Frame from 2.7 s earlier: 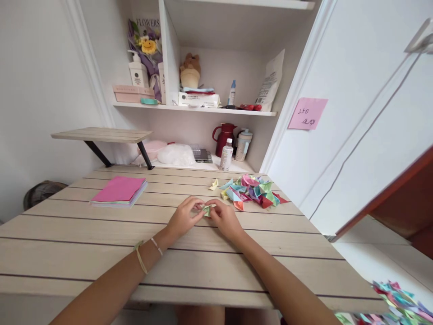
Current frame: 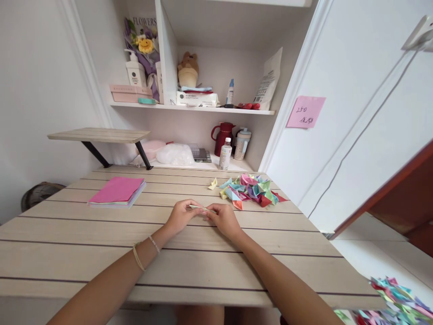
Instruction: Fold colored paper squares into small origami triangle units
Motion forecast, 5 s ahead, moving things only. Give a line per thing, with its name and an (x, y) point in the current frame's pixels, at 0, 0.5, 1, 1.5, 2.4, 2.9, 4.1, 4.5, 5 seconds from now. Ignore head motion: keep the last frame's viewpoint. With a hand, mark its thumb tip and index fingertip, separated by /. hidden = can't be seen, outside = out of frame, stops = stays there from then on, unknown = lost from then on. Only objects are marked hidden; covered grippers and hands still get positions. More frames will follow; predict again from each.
light green origami paper: (200, 209) (206, 205) (201, 214) (204, 213) (244, 186) (257, 187) hidden hidden hidden
pink paper square: (117, 190) (117, 190) (117, 190) (117, 190) (117, 190) (120, 186) (204, 203) (205, 198) (201, 195)
left hand: (203, 210)/(202, 210) (201, 205)/(201, 206) (203, 212)/(204, 211) (203, 214)/(203, 213) (162, 189)/(159, 180) (137, 190)/(135, 195) (198, 214)/(198, 195) (196, 204)/(195, 199) (190, 197)/(190, 194)
right hand: (205, 212)/(203, 215) (207, 211)/(202, 206) (205, 214)/(201, 213) (212, 212)/(210, 219) (240, 190)/(239, 189) (251, 187)/(255, 176) (215, 210)/(211, 200) (216, 201)/(212, 202) (206, 224)/(206, 196)

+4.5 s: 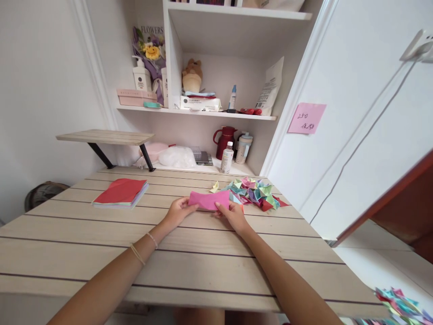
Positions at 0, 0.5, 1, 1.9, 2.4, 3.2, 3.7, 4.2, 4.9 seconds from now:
pink paper square: (208, 200) (204, 198) (204, 196) (207, 201) (207, 202) (206, 207) (209, 211) (208, 222) (208, 222)
left hand: (198, 207)/(197, 202) (193, 200)/(193, 197) (201, 211)/(202, 200) (201, 210)/(205, 205) (204, 214)/(205, 210) (202, 209)/(201, 211) (202, 213)/(202, 214) (201, 211)/(205, 209) (205, 219)/(205, 211)
right hand: (218, 204)/(214, 205) (208, 227)/(208, 199) (207, 222)/(206, 201) (210, 217)/(208, 206) (212, 213)/(212, 208) (213, 211)/(211, 211) (213, 210)/(213, 217) (212, 217)/(205, 215) (212, 211)/(213, 208)

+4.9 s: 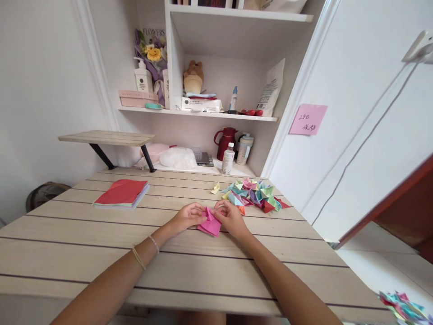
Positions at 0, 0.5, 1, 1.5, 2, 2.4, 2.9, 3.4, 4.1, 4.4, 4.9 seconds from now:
pink paper square: (210, 223) (208, 212) (205, 211) (203, 210) (205, 214) (211, 210) (207, 210) stops
left hand: (206, 220)/(206, 212) (202, 211)/(200, 209) (204, 215)/(204, 207) (204, 212)/(206, 206) (206, 218)/(208, 208) (209, 221)/(214, 210) (203, 210)/(205, 208) (203, 211)/(202, 207) (205, 215)/(201, 201) (204, 213)/(207, 209) (204, 212)/(207, 205)

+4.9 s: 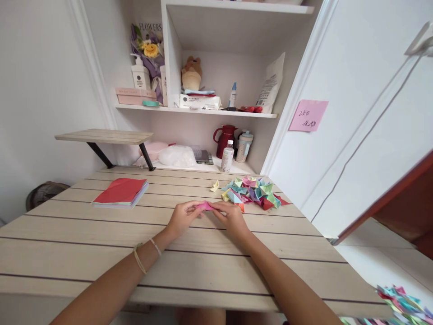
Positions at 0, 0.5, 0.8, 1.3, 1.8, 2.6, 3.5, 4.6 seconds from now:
pink paper square: (205, 207) (207, 210) (207, 207) (206, 211) (205, 217) (201, 216) (202, 209) (202, 201)
left hand: (203, 210)/(206, 203) (203, 215)/(208, 203) (206, 214)/(208, 209) (204, 213)/(205, 214) (205, 215)/(206, 218) (201, 205)/(201, 209) (203, 210)/(203, 209) (193, 197)/(199, 202)
right hand: (213, 211)/(208, 204) (214, 211)/(208, 199) (213, 209)/(209, 207) (211, 213)/(209, 203) (210, 215)/(207, 217) (207, 218)/(205, 218) (208, 213)/(207, 208) (216, 209)/(210, 208)

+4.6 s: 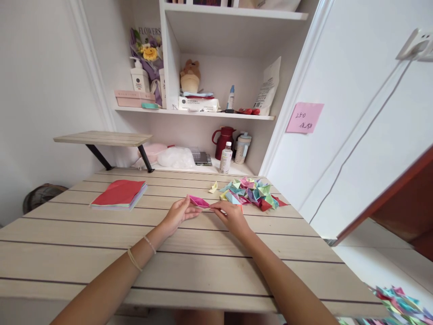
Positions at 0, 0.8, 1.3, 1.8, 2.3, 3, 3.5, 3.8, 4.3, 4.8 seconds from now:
pink paper square: (200, 202) (261, 182) (257, 184) (255, 185) hidden hidden hidden hidden hidden hidden
red paper square: (118, 192) (118, 192) (115, 191) (151, 191) (199, 191) (205, 203) (198, 198) (191, 212) (204, 206) (205, 208)
left hand: (191, 198)/(197, 203) (139, 200)/(133, 198) (129, 199)/(129, 200) unknown
right hand: (214, 210)/(208, 209) (266, 189)/(265, 186) (261, 188)/(264, 183) (258, 188)/(259, 183) (216, 202)/(207, 206) (219, 205)/(216, 202) (217, 213)/(208, 200) (207, 225)/(200, 215) (208, 218)/(205, 213) (210, 219)/(207, 213)

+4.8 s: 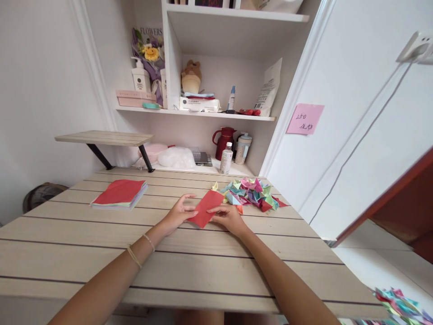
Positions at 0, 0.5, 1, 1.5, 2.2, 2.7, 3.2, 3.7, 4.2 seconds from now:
red paper square: (206, 208) (209, 202) (206, 200) (200, 212) (203, 211) (204, 215) (205, 215) (205, 222) (205, 221)
left hand: (199, 213)/(196, 198) (202, 217)/(199, 209) (198, 210)/(202, 212) (201, 220)/(205, 205) (202, 217)/(193, 191) (205, 222)/(195, 192) (201, 215)/(200, 196) (201, 228)/(209, 221) (200, 217)/(200, 213)
right hand: (211, 219)/(208, 213) (214, 210)/(216, 200) (213, 210)/(210, 211) (209, 223)/(208, 219) (211, 212)/(210, 206) (207, 215)/(204, 205) (211, 213)/(206, 204) (211, 227)/(202, 217) (212, 217)/(210, 212)

